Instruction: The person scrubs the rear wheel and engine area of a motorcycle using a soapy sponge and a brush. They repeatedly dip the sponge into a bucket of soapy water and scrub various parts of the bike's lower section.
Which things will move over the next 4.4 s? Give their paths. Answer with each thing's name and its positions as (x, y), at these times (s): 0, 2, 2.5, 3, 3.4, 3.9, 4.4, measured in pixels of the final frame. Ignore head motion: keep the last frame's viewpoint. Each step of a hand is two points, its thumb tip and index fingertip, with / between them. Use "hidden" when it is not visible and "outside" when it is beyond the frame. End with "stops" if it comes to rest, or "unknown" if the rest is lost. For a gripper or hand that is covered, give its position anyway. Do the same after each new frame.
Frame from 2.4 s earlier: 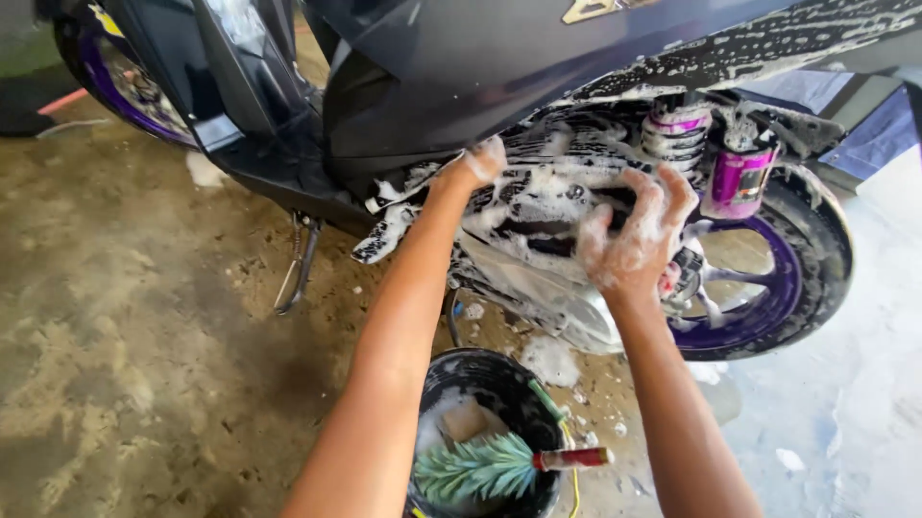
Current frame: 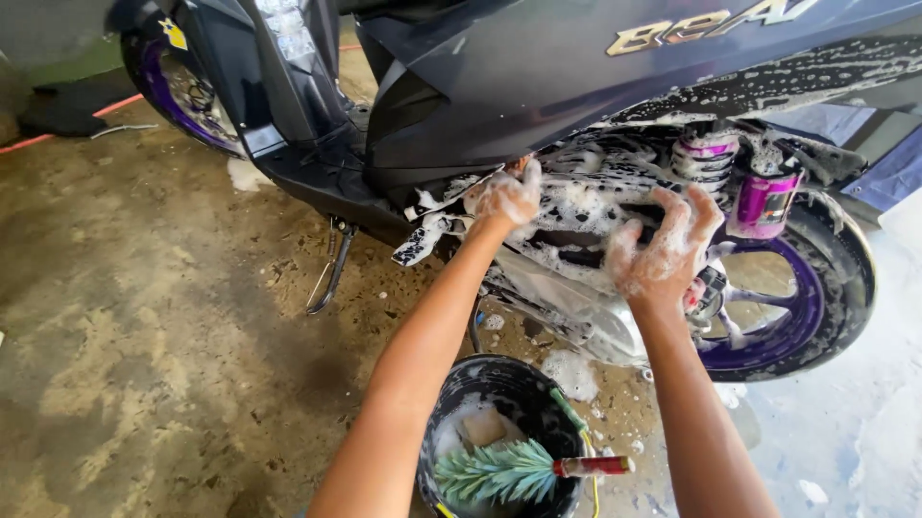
soapy orange sponge: (516, 178) (541, 293) (549, 302) (451, 249) (459, 246) (476, 219) (472, 240)
left hand: (538, 202)/(532, 180) (538, 286)/(530, 290) (531, 284)/(562, 304) (460, 240)/(458, 233) (473, 244)/(480, 240) (522, 252)/(490, 199) (509, 262)/(487, 241)
right hand: (633, 228)/(653, 200) (586, 243)/(597, 210) (575, 260)/(586, 219) (570, 242)/(579, 212) (534, 240)/(538, 204) stops

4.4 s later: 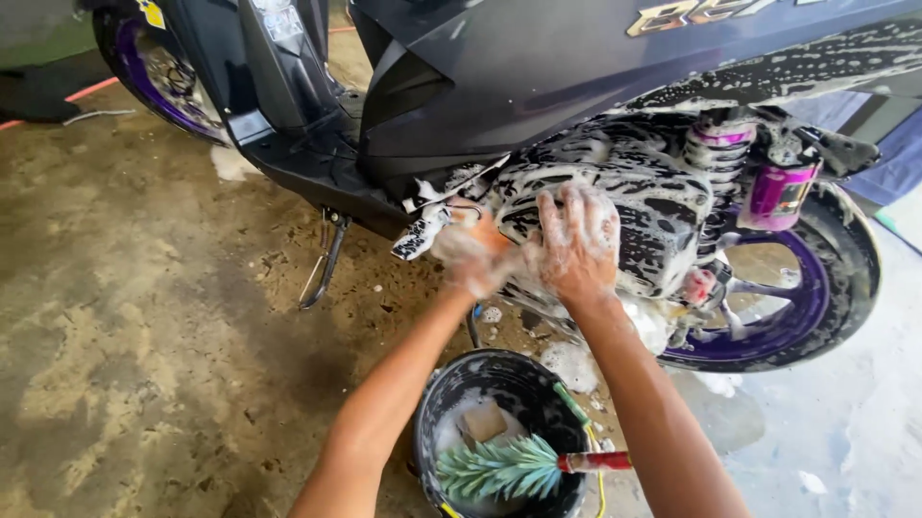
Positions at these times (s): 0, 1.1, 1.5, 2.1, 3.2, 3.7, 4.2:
soapy orange sponge: (473, 233) (439, 254) (476, 239) (492, 258) (543, 283) (459, 260) (449, 258)
left hand: (511, 256)/(488, 234) (435, 241)/(439, 250) (508, 247)/(492, 233) (525, 259)/(526, 277) (559, 302)/(555, 301) (461, 246)/(471, 258) (458, 262)/(460, 260)
right hand: (538, 237)/(545, 196) (537, 241)/(544, 200) (541, 239)/(545, 195) (550, 257)/(543, 211) (584, 243)/(593, 210) stops

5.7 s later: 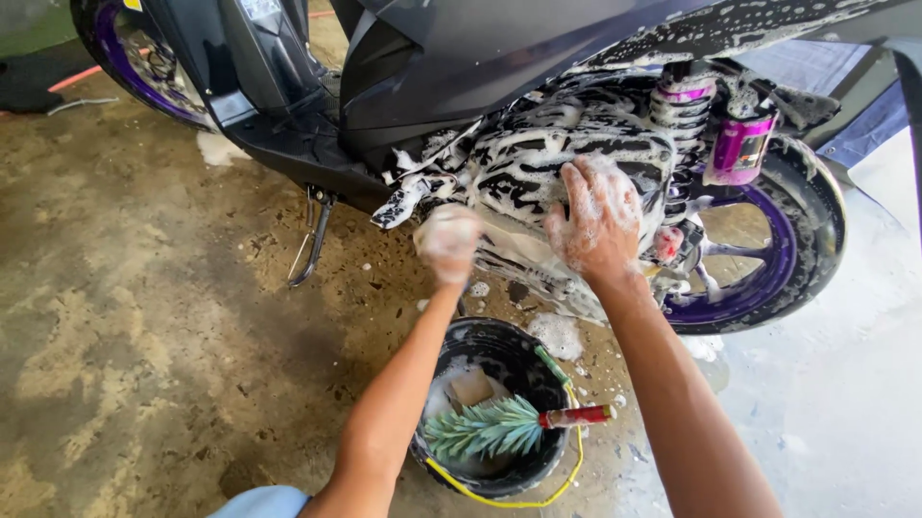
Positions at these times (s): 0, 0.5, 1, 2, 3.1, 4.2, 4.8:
soapy orange sponge: (449, 230) (426, 230) (482, 225) (511, 254) (454, 231) (486, 261) (476, 265)
left hand: (464, 232)/(453, 222) (424, 226)/(427, 232) (507, 227)/(501, 224) (529, 263)/(528, 254) (469, 224)/(460, 220) (529, 257)/(515, 241) (444, 254)/(475, 249)
right hand: (559, 206)/(567, 168) (560, 204)/(569, 167) (552, 234)/(550, 193) (543, 278)/(541, 237) (563, 282)/(563, 250) (559, 288)/(564, 255) (554, 290)/(561, 260)

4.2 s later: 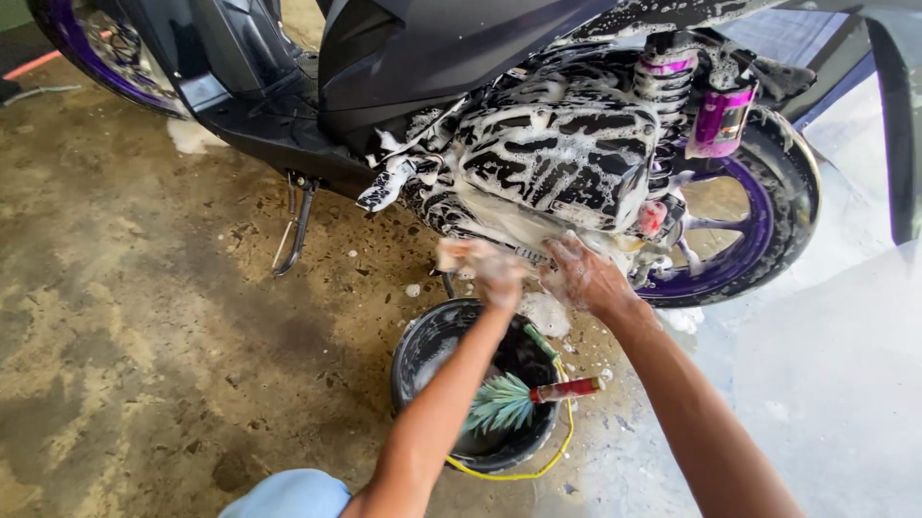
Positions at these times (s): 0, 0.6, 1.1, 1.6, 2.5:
soapy orange sponge: (467, 256) (457, 260) (439, 248) (427, 198) (538, 246)
left hand: (510, 251)/(495, 235) (424, 250)/(455, 244) (417, 230)/(419, 242) (446, 197)/(418, 175) (564, 260)/(561, 247)
right hand: (540, 282)/(545, 248) (536, 283)/(542, 253) (536, 273)/(540, 255) (536, 271)/(542, 256) (548, 281)/(563, 256)

